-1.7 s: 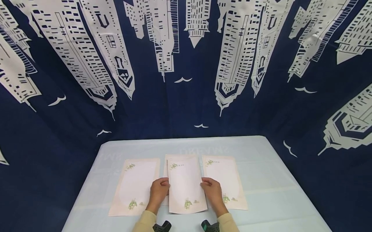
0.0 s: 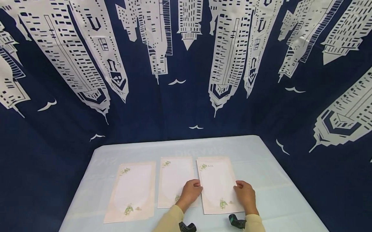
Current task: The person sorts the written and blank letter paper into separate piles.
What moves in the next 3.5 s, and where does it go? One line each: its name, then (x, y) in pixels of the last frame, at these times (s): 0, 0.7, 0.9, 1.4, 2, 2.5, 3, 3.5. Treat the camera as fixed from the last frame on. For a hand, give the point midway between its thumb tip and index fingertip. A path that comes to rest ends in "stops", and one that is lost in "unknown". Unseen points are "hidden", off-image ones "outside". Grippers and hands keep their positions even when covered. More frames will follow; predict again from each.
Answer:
blank pink floral letter paper: (177, 181) (177, 181) (177, 181) (177, 181) (177, 183) (179, 187) (170, 185) (147, 185)
left hand: (205, 185) (187, 180) (182, 180) (166, 181) (162, 182) (164, 184) (155, 184) (132, 184)
right hand: (240, 185) (227, 181) (219, 181) (199, 183) (199, 181) (200, 181) (191, 181) (171, 182)

